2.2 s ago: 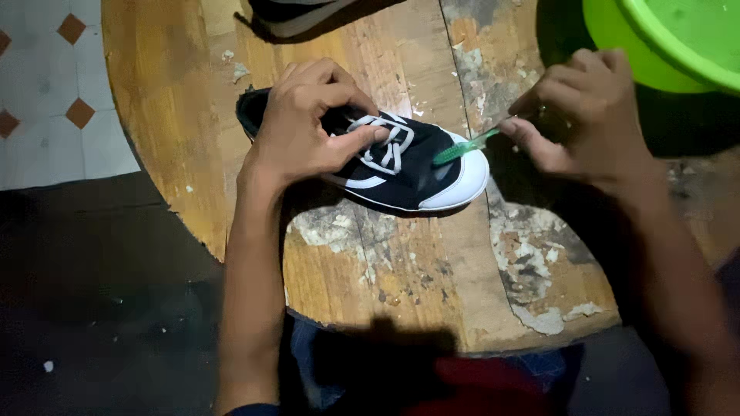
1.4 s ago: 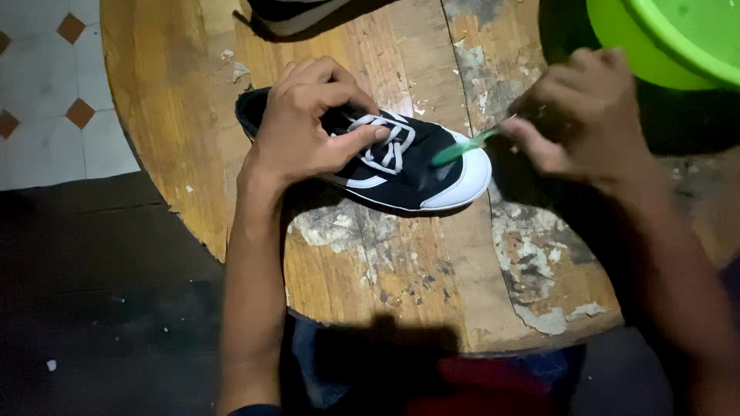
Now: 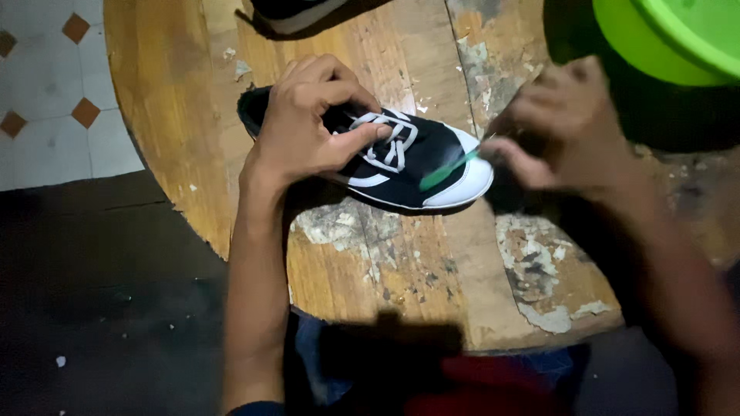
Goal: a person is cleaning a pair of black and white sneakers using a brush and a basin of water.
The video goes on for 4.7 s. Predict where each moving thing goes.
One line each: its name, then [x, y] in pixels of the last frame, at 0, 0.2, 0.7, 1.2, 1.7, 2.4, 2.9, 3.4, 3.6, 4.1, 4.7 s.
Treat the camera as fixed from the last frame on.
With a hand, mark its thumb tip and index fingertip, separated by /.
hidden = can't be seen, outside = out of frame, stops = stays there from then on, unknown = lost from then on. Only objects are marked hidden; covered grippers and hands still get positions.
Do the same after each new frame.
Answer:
green toothbrush: [474, 154] [481, 143] [491, 135] [472, 158] [476, 151] [476, 148] [477, 158] [485, 149] [490, 147] [473, 164] [474, 157]

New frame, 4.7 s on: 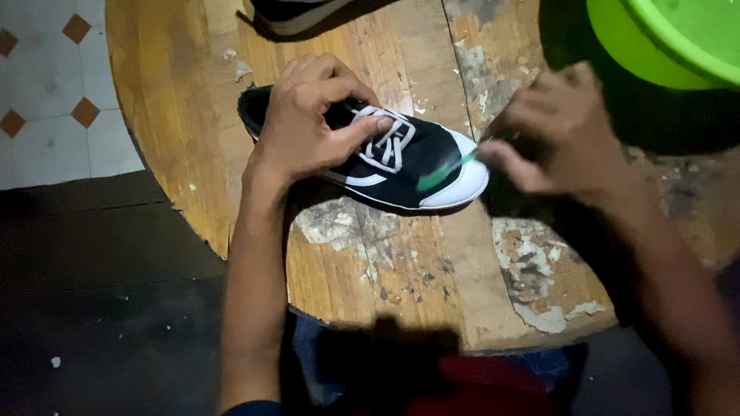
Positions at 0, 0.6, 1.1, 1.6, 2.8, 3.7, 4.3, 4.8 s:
green toothbrush: [472, 156] [473, 148] [494, 129] [480, 132] [476, 119] [487, 129] [486, 135] [498, 130]
right hand: [488, 143]/[509, 129] [488, 136]/[514, 128] [498, 129]/[523, 121] [488, 131]/[515, 125] [479, 120]/[503, 112] [493, 126]/[522, 116] [495, 125]/[520, 121] [497, 135]/[524, 124]

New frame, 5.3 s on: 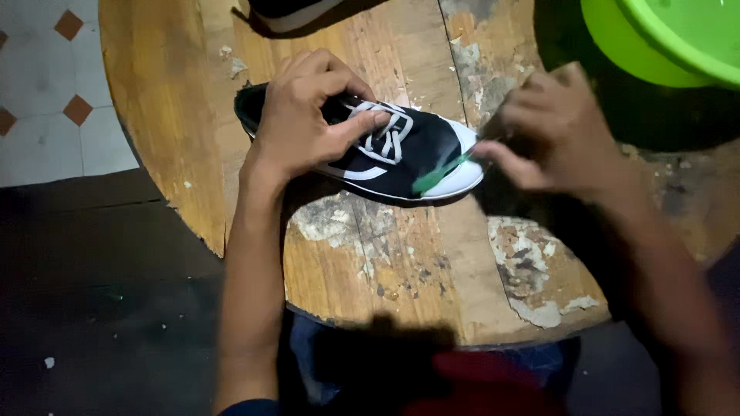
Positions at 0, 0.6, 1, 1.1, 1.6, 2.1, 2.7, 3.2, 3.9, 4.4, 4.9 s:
green toothbrush: [467, 156] [467, 158] [491, 135] [476, 149] [491, 135] [468, 159] [466, 161] [485, 132] [464, 163] [482, 140] [486, 131]
left hand: [388, 116]/[371, 104] [386, 115]/[371, 103] [386, 117]/[371, 104] [387, 116]/[371, 104] [388, 116]/[371, 105] [388, 116]/[374, 103] [388, 116]/[371, 104] [388, 117]/[371, 106] [386, 117]/[369, 104] [390, 117]/[371, 102] [365, 159]/[330, 116]
right hand: [483, 146]/[505, 133] [486, 146]/[510, 133] [492, 138]/[521, 123] [486, 143]/[510, 122] [493, 138]/[524, 119] [485, 146]/[524, 127] [483, 143]/[523, 127] [491, 133]/[529, 121] [483, 141]/[527, 128] [494, 136]/[537, 126] [506, 125]/[539, 119]

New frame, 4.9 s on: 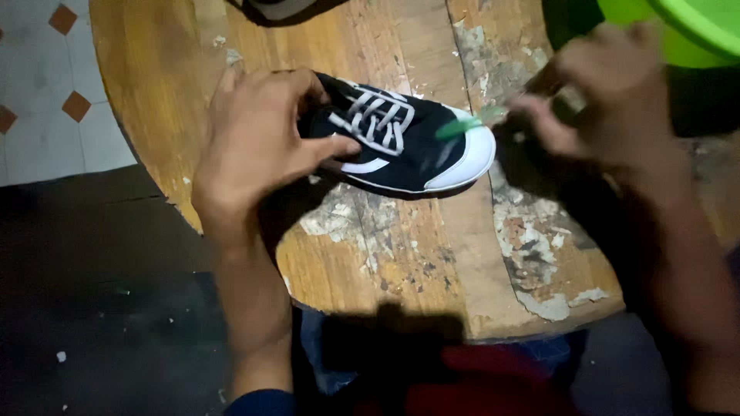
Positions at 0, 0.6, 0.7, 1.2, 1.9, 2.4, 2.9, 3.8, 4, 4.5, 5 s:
black and white sneaker: [365, 132] [375, 115] [379, 117] [380, 128] [377, 100] [380, 102] [377, 102] [379, 103] [379, 103] [344, 65] [371, 68]
green toothbrush: [493, 116] [485, 105] [487, 106] [475, 114] [472, 108] [475, 90] [459, 111] [460, 97] [439, 127] [445, 106] [410, 127]
left hand: [365, 149]/[327, 104] [372, 104]/[365, 113] [376, 101]/[366, 113] [382, 115]/[375, 125] [377, 96]/[366, 112] [377, 96]/[364, 120] [377, 98]/[370, 95] [362, 91]/[332, 121] [363, 87]/[341, 118] [311, 38]/[323, 62] [329, 47]/[341, 68]
right hand: [513, 109]/[549, 102] [504, 93]/[539, 91] [500, 94]/[535, 93] [487, 111]/[526, 105] [485, 97]/[523, 91] [478, 95]/[515, 87] [487, 106]/[510, 100] [483, 124]/[496, 114] [481, 136]/[484, 115] [469, 139]/[469, 126] [454, 148]/[441, 154]

